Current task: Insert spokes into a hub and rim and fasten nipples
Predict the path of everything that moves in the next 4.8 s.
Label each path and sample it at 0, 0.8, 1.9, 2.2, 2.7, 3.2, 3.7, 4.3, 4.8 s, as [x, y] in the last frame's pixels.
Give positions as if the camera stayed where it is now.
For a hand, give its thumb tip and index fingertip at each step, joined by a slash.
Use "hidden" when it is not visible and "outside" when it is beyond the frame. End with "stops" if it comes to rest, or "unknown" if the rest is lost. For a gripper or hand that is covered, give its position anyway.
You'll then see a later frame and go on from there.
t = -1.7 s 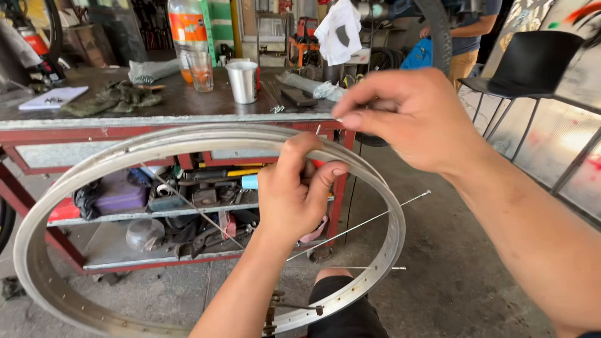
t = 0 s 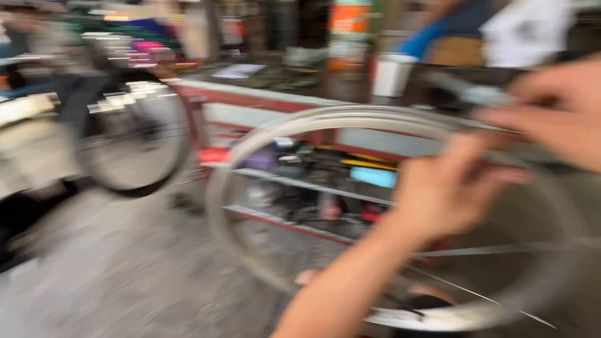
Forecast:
silver bicycle wheel with hub and spokes: [394, 221] [351, 211] [353, 199] [371, 201] [419, 173] [378, 208] [372, 203] [374, 196] [382, 206]
left hand: [513, 180]/[507, 135] [497, 172]/[472, 144] [280, 209]/[282, 201] [391, 265]/[392, 236] [400, 263]/[381, 249] [372, 275]/[376, 279] [372, 258]/[378, 272] [377, 286]/[370, 268] [389, 224]/[395, 214]
right hand: [471, 114]/[521, 139] [455, 101]/[507, 142] [502, 183]/[527, 204] [532, 145]/[548, 164] [571, 91]/[591, 109] [445, 141]/[480, 128] outside [373, 251]/[370, 252] [368, 247]/[366, 255]

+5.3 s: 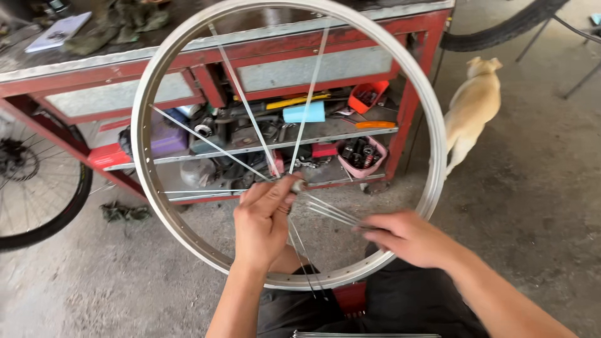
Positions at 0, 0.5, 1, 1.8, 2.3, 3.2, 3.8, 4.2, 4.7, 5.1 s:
silver bicycle wheel with hub and spokes: [291, 150] [317, 148] [315, 149] [325, 153] [332, 175] [317, 158] [320, 163] [314, 171] [305, 179] [306, 174]
left hand: [292, 194]/[298, 177] [337, 205]/[364, 184] [345, 208]/[364, 194] [328, 205]/[332, 188] [332, 216]/[336, 206] [325, 234]/[334, 230] [331, 252]/[342, 249] [329, 231]/[329, 210] [412, 135]/outside [422, 59]/outside
right hand: [366, 232]/[358, 234] [498, 234]/[490, 230] [379, 184]/[375, 184] [440, 138]/[452, 127] [377, 68]/[383, 34] [398, 81]/[400, 43] [422, 95]/[421, 50] [428, 67]/[443, 26] [568, 87]/[551, 71] [449, 201]/[450, 187]

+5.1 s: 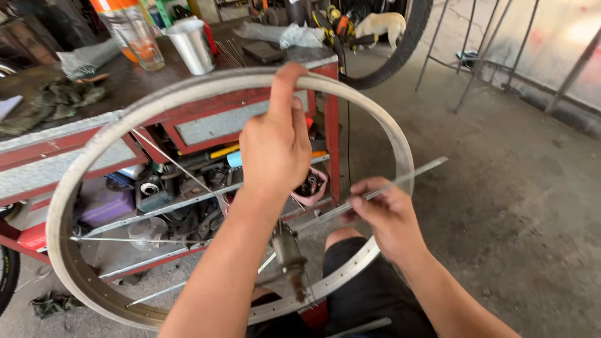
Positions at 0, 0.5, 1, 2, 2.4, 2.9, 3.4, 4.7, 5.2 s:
silver bicycle wheel with hub and spokes: [235, 202] [229, 190] [223, 188] [184, 213] [185, 215] [188, 218] [227, 215] [209, 217] [222, 214]
small silver spoke nipple: hidden hidden hidden hidden hidden hidden hidden [375, 335] [398, 325]
left hand: [292, 105]/[308, 66] [293, 99]/[307, 64] [283, 107]/[300, 69] [161, 101]/[139, 95] [169, 97]/[149, 94] [155, 107]/[139, 99] [325, 104]/[318, 95] [297, 110]/[294, 95] [311, 112]/[310, 96]
right hand: [353, 201]/[354, 190] [369, 151]/[381, 147] [354, 156]/[361, 149] [311, 187]/[316, 180] [315, 192]/[319, 192] [334, 201]/[331, 193] outside outside [401, 326]/[396, 320]

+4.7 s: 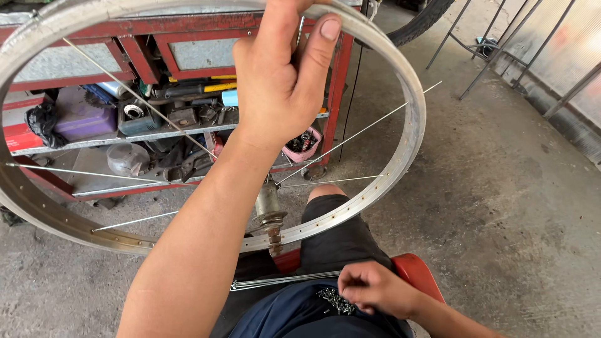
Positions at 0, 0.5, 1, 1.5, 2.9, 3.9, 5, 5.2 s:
silver bicycle wheel with hub and spokes: [207, 127] [221, 126] [246, 124] [254, 129] [253, 127] [228, 129] [219, 127] [219, 128]
small silver spoke nipple: [344, 284] [367, 278] [405, 181] [411, 178] [424, 171] [423, 176] [417, 179] [417, 178]
small silver spoke nipple: hidden hidden hidden hidden hidden [456, 91] [449, 103] [456, 98]
left hand: [326, 22]/[326, 2] [341, 29]/[345, 8] [350, 29]/[351, 15] [354, 31]/[346, 30] [358, 32]/[358, 28] [364, 43]/[368, 23] stops
right hand: [342, 295]/[344, 296] [370, 280]/[367, 275] [408, 191]/[405, 182] [407, 176]/[413, 181] [423, 186]/[413, 188] [459, 95]/[462, 85] [450, 90]/[466, 116] [481, 64]/[479, 120]

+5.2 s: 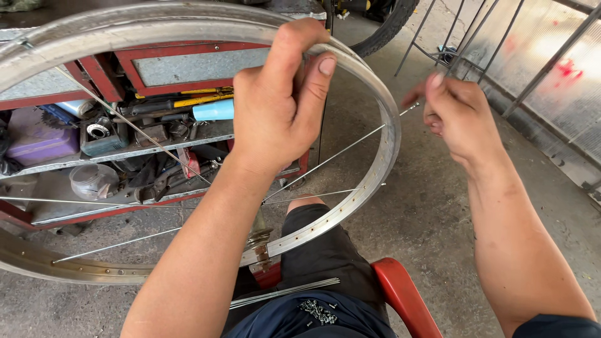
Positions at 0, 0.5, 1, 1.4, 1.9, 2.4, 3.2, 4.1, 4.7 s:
silver bicycle wheel with hub and spokes: [183, 146] [182, 148] [173, 158] [181, 170] [180, 182] [178, 177] [180, 170] [185, 164] [210, 146]
small silver spoke nipple: [383, 184] [385, 186] [395, 189] [402, 192] [407, 198] [399, 200] [399, 194] hidden hidden
small silver spoke nipple: [416, 105] [418, 105] [424, 111] [442, 113] [446, 118] [442, 120] hidden hidden hidden
small silver spoke nipple: hidden hidden hidden hidden [344, 9] [335, 20] outside outside hidden
left hand: [323, 60]/[325, 40] [324, 61]/[326, 41] [345, 67]/[340, 44] [361, 74]/[335, 62] [356, 77]/[324, 67] [359, 73]/[326, 68] [352, 67]/[319, 66] [356, 68]/[321, 52] outside
right hand: [435, 73]/[439, 125] [425, 77]/[425, 123] [410, 277]/[417, 276] [446, 124]/[442, 114] [340, 15]/[337, 4] [337, 15]/[334, 16] [543, 57]/outside [401, 120]/[404, 127] [295, 215]/[292, 219]

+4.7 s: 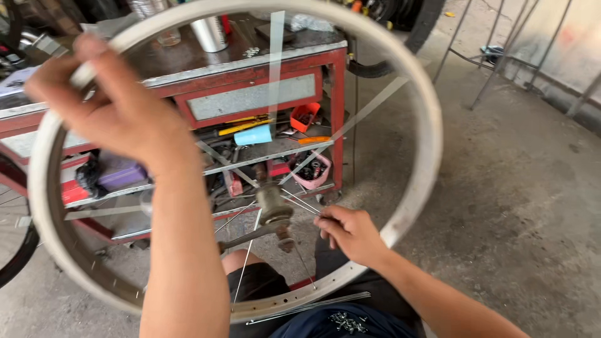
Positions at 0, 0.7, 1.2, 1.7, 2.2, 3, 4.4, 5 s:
silver bicycle wheel with hub and spokes: [239, 164] [223, 161] [231, 162] [219, 166] [218, 169] [223, 167] [216, 166] [216, 173]
left hand: [85, 42]/[91, 60] [79, 88]/[94, 106] [121, 89]/[94, 87] [96, 113]/[78, 97] [93, 115]/[80, 94] [123, 108]/[111, 105] [101, 184]/[84, 169] [96, 194]/[76, 183]
right hand: [321, 223]/[318, 227] [324, 203]/[316, 206] [322, 220]/[315, 217] [327, 192]/[324, 191] [341, 251]/[339, 261] [342, 185]/[347, 184] [329, 116]/[333, 102] [338, 123]/[342, 105]

